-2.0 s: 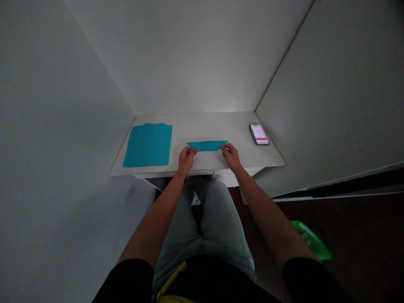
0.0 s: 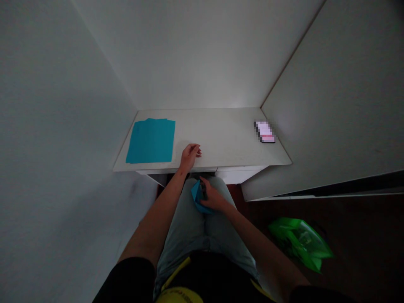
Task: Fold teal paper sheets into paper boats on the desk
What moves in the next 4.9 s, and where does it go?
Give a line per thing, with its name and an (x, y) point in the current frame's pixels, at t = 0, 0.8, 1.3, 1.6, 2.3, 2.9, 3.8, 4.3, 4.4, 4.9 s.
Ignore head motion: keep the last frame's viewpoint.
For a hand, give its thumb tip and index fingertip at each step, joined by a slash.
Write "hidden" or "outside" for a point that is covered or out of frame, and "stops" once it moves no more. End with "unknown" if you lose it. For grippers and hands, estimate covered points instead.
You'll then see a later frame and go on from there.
teal paper boat: (199, 197) (189, 209) (245, 118) (234, 124) (241, 118) stops
teal paper sheet: (152, 141) (152, 141) (152, 141) (152, 141) (152, 141) (154, 141) (187, 139) (213, 142) stops
left hand: (199, 145)/(198, 147) (202, 147)/(200, 149) (201, 148)/(199, 150) (201, 149)/(199, 150) (201, 148)/(200, 150) (159, 159)/(150, 150) (193, 153)/(193, 153) (209, 142)/(210, 142) (212, 140)/(212, 139) (199, 151)/(194, 138)
right hand: (200, 202)/(198, 177) (194, 204)/(193, 201) (242, 125)/(249, 121) (234, 132)/(241, 126) (222, 142)/(221, 141) (220, 142)/(220, 142) (216, 144)/(219, 135) (225, 147)/(222, 145) (219, 154)/(220, 151) (221, 149)/(230, 133)

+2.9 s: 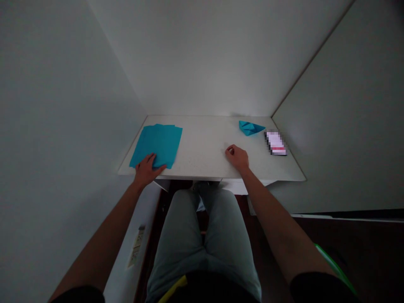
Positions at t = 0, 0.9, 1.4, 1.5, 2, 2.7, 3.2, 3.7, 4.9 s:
teal paper sheet: (160, 146) (193, 147) (219, 152) (220, 152) (220, 149) (219, 156) (217, 166) (218, 160) (216, 159)
left hand: (163, 165)/(156, 155) (198, 162)/(197, 162) (215, 152)/(216, 151) (218, 150)/(218, 149) (204, 159)/(199, 145) (208, 176)/(211, 163) (200, 176)/(206, 172) (206, 161)/(207, 157) (209, 166)/(213, 162)
right hand: (227, 151)/(227, 151) (223, 153)/(226, 143) (231, 158)/(228, 155) (224, 164)/(226, 160) (227, 159)/(238, 143) (222, 165)/(222, 158) (235, 177)/(229, 171) (231, 160)/(228, 154) (220, 176)/(219, 162)

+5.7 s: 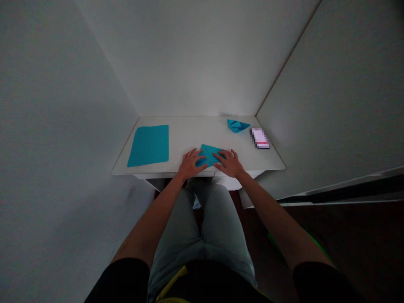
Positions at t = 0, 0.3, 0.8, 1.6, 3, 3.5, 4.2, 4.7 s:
teal paper sheet: (210, 155) (209, 154) (210, 154) (210, 157) (209, 167) (207, 169) stops
left hand: (206, 165)/(206, 158) (204, 165)/(205, 157) (204, 164)/(203, 156) (196, 158)/(201, 155) (193, 173)/(196, 163) (193, 167)/(192, 158) (193, 165)/(193, 157) (190, 174)/(193, 166)
right hand: (215, 164)/(213, 154) (212, 166)/(216, 152) (215, 161)/(215, 153) (222, 157)/(218, 156) (222, 172)/(218, 163) (220, 166)/(220, 159) (221, 164)/(222, 161) (220, 173)/(218, 168)

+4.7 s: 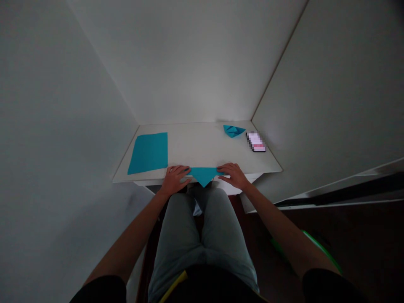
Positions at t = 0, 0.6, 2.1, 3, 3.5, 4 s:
teal paper sheet: (204, 175) (204, 157) (207, 159) (203, 162) (203, 166) (203, 166)
left hand: (189, 179)/(192, 171) (192, 160)/(191, 160) (192, 163)/(191, 165) (195, 166)/(196, 160) (193, 163)/(194, 158) (199, 177)/(201, 164)
right hand: (218, 178)/(217, 172) (218, 158)/(217, 157) (215, 161)/(214, 154) (211, 166)/(208, 162) (212, 163)/(212, 163) (208, 171)/(206, 163)

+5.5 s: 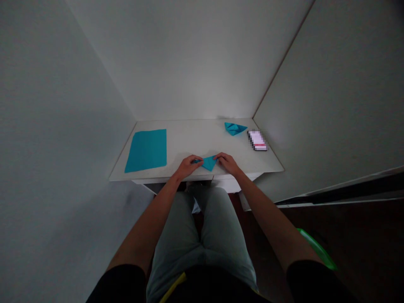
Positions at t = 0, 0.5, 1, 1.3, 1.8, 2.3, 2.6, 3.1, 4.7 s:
left hand: (201, 162)/(202, 160) (207, 163)/(207, 159) (213, 168)/(211, 155) (213, 169)/(210, 155) (212, 167)/(209, 154) (206, 160)/(205, 158) stops
right hand: (219, 158)/(214, 159) (214, 158)/(216, 151) (210, 162)/(210, 157) (209, 165)/(210, 155) (213, 162)/(212, 151) (216, 158)/(214, 158) stops

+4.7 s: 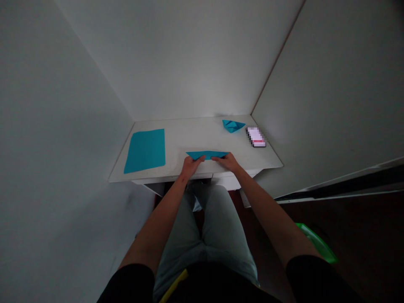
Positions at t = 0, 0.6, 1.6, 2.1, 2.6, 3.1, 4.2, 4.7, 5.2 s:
teal paper sheet: (208, 156) (202, 153) (231, 134) stops
teal paper sheet: (146, 151) (146, 151) (146, 151) (146, 151) (169, 154) (192, 155) (200, 152) (197, 156) (199, 161)
left hand: (204, 156)/(203, 159) (189, 147)/(192, 155) (184, 148)/(187, 149) (171, 147)/(173, 148) (176, 178)/(172, 164) (192, 167)/(193, 166) (185, 161)/(183, 162) (186, 164)/(184, 154) (192, 175)/(192, 164)

